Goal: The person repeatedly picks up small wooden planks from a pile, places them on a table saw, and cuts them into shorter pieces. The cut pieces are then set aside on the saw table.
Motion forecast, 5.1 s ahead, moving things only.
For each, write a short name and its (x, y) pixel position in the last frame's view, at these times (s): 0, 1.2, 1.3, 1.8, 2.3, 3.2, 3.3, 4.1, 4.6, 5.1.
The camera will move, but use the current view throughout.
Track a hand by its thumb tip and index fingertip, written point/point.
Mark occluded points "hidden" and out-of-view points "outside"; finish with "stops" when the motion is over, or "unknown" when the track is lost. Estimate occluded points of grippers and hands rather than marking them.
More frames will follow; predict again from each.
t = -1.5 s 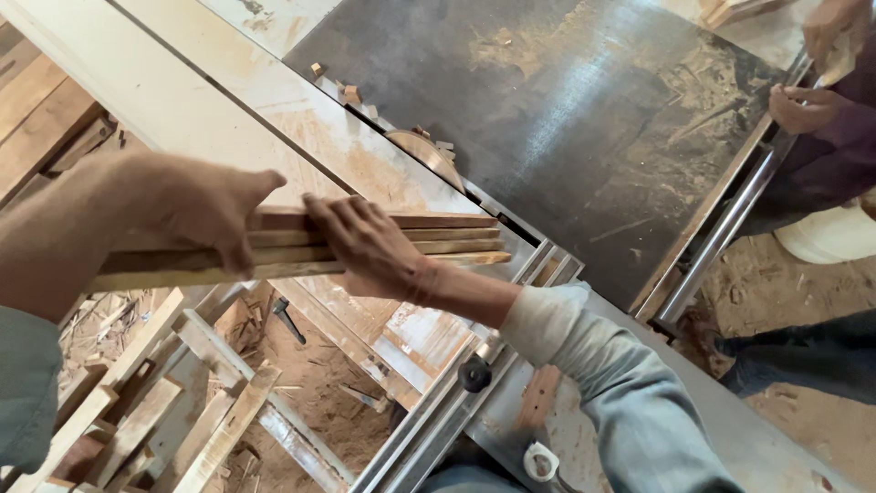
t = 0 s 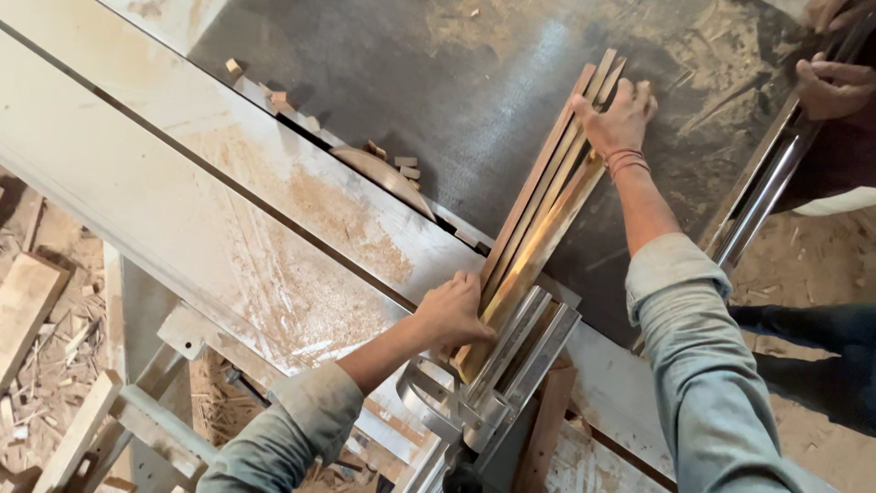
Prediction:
bundle of wooden planks: (541, 216) (516, 193) (512, 198) (503, 205) (491, 226) (476, 258) (473, 254) (514, 168) (404, 186) (486, 95)
sliding saw table with crosscut fence: (356, 267) (356, 267) (356, 267) (356, 267) (340, 268) (343, 269) (339, 269) stops
left hand: (491, 335)/(471, 285) (480, 350)/(471, 284) (479, 353)/(469, 287) (475, 354)/(456, 316) (470, 357)/(450, 320) (474, 354)/(453, 324) (473, 352)/(454, 321) stops
right hand: (572, 99)/(621, 77) (583, 71)/(613, 27) (591, 73)/(619, 45) (605, 95)/(636, 58) (611, 167)/(579, 117) (590, 158)/(566, 133) (593, 164)/(568, 133) (611, 152)/(594, 104) (495, 137)/(459, 113) (567, 121)/(584, 77)

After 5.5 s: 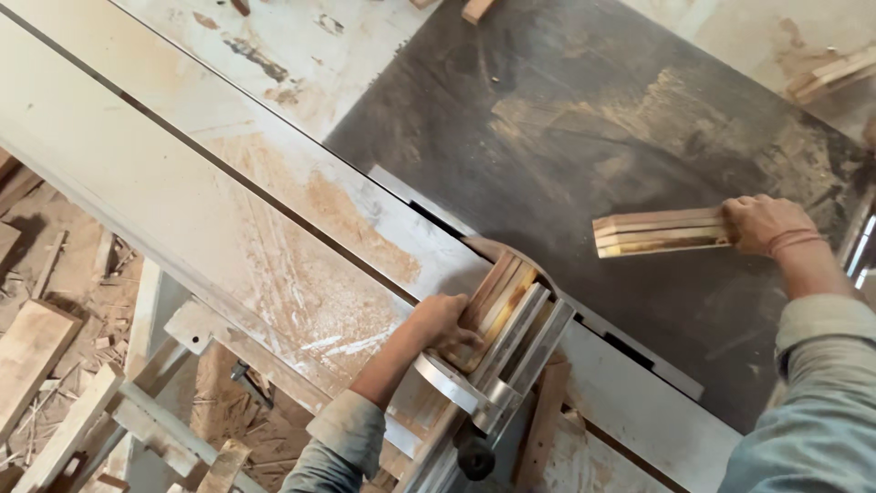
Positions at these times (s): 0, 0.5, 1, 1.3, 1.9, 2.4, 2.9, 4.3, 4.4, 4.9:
bundle of wooden planks: (671, 231) (637, 195) (637, 195) (637, 195) (637, 195) (637, 195) (596, 170) (517, 278) (519, 276) (521, 270)
stack of short wooden pieces: (490, 308) (488, 309) (487, 311) (477, 333) outside hidden hidden hidden hidden hidden
left hand: (480, 346)/(459, 319) (479, 345)/(453, 319) (471, 336)/(463, 306) (424, 319)/(444, 324) (431, 363)/(449, 336) (428, 367)/(444, 337) (446, 364)/(461, 336) (490, 349)/(465, 322) stops
right hand: (729, 235)/(723, 206) (657, 252)/(678, 230) (526, 289)/(537, 274) (469, 310)/(500, 273) outside (834, 434)/outside (669, 168)/(694, 161) (570, 210)/(579, 202) (574, 221)/(581, 207) (593, 226)/(581, 183)

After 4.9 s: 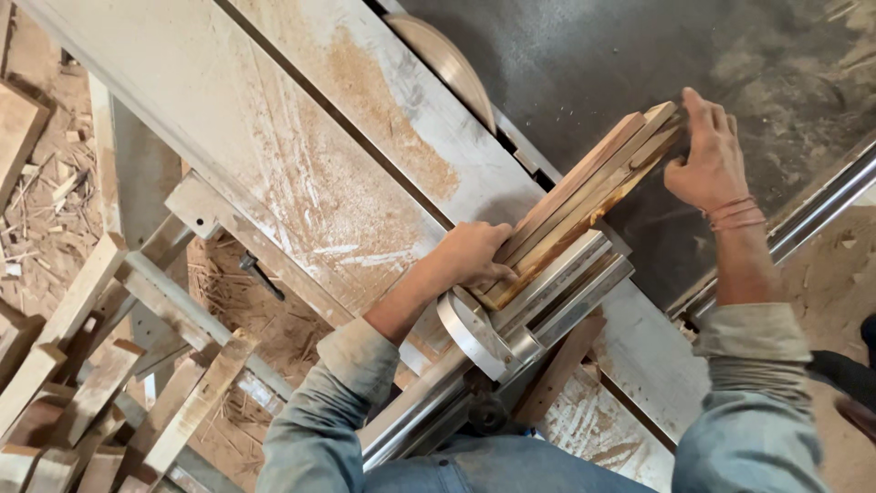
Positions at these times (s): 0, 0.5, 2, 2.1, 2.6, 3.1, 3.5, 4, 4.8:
bundle of wooden planks: (582, 203) (574, 204) (753, 198) (779, 228) (710, 168) (854, 269) hidden hidden hidden
stack of short wooden pieces: hidden hidden (520, 236) (522, 234) (523, 234) (520, 233) (532, 218) (530, 226) (508, 268)
sliding saw table with crosscut fence: (397, 178) (390, 169) (400, 175) (394, 171) (395, 172) (387, 164) stops
left hand: (514, 279)/(502, 242) (513, 274)/(496, 240) (503, 263)/(485, 234) (503, 264)/(481, 234) (504, 261)/(483, 232) (507, 261)/(483, 228) (522, 254)/(506, 215) (518, 259)/(497, 219) (477, 248)/(486, 235)
right hand: (680, 153)/(687, 91) (660, 155)/(622, 104) (747, 225)/(777, 170) (767, 256)/(808, 200) (691, 202)/(731, 135) (839, 241)/(809, 213) (817, 164)/(825, 156) outside (512, 268)/(545, 258)

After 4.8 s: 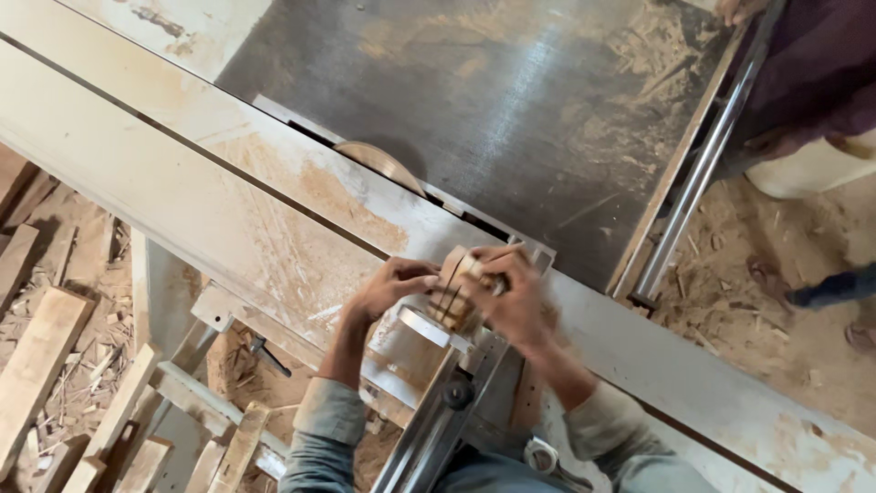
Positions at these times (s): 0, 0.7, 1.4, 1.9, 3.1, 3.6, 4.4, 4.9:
stack of short wooden pieces: (460, 288) (702, 284) hidden hidden hidden hidden hidden hidden
left hand: (434, 282)/(444, 276) (420, 314)/(428, 290) (374, 398)/(366, 367) outside outside unknown
right hand: (454, 278)/(477, 264) (725, 299)/(772, 291) (765, 304)/(806, 289) (290, 482)/(267, 455) outside outside outside outside

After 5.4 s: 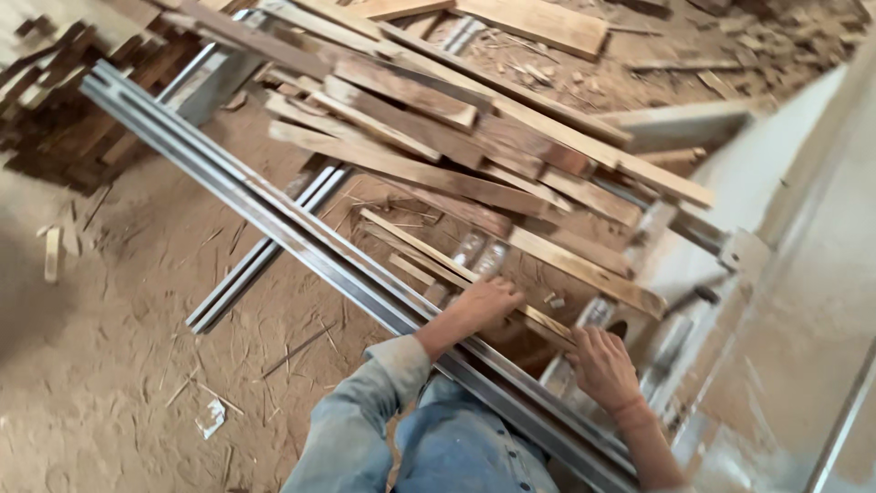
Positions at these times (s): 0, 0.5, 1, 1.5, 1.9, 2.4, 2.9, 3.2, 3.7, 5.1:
bundle of wooden planks: (465, 281) (473, 290) (472, 284) (471, 289) (464, 285) (449, 273) (466, 281) (466, 283) (458, 279) (719, 483)
left hand: (509, 319)/(516, 302) (509, 327)/(516, 306) (523, 329)/(544, 279) (508, 333)/(528, 295) (512, 335)/(528, 296) (512, 322)/(532, 304) (518, 326)/(545, 272) (515, 328)/(535, 288) (480, 318)/(517, 271) outside/(772, 490)
right hand: (567, 360)/(573, 330) (513, 211)/(516, 190) (562, 291)/(572, 279) (648, 354)/(638, 358) (606, 338)/(630, 345) (484, 229)/(487, 210) (584, 311)/(579, 296) (608, 346)/(609, 338) (621, 331)/(608, 331) outside

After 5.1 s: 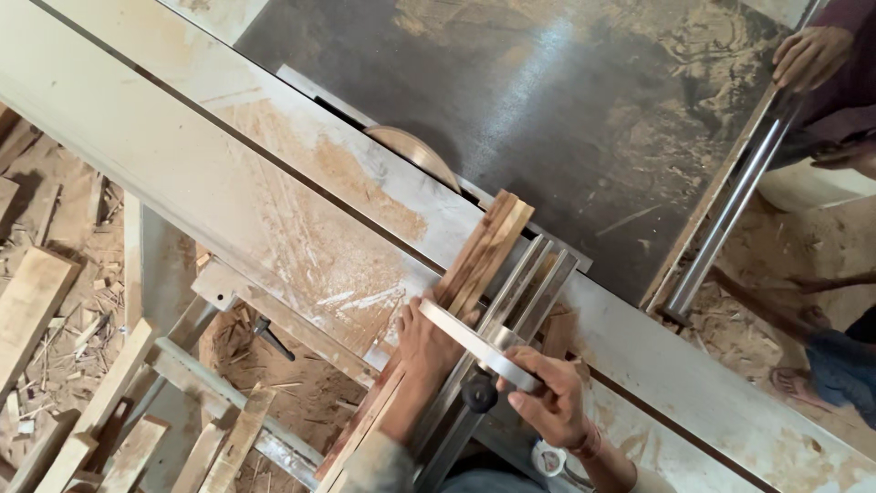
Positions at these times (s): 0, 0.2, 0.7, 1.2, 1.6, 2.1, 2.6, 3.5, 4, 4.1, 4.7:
bundle of wooden planks: (424, 342) (430, 336) (395, 309) (351, 282) (329, 273) (367, 302) (426, 337) (352, 285) (548, 96) (587, 106) (572, 161)
sliding saw table with crosscut fence: (376, 230) (376, 230) (348, 206) (298, 174) (270, 157) (293, 187) (362, 228) (377, 227) stops
curved metal flip stop: (476, 345) (471, 342) (409, 301) (358, 257) (336, 233) (416, 278) (481, 328) (484, 335) stops
left hand: (472, 318)/(428, 292) (450, 334)/(439, 315) (412, 305)/(399, 280) (362, 276)/(358, 252) (356, 255)/(337, 234) (337, 355)/(328, 318) (373, 446)/(375, 372) (285, 340)/(310, 261) (563, 304)/(554, 234) (543, 280)/(489, 189) (513, 285)/(486, 251)
right hand: (515, 396)/(503, 365) (505, 391)/(491, 357) (415, 320)/(414, 304) (350, 267)/(351, 258) (328, 248)/(328, 236) (432, 310)/(423, 294) (520, 374)/(505, 360) (384, 335)/(367, 254) (538, 171)/(549, 105) (569, 142)/(587, 94) (614, 108)/(622, 92)

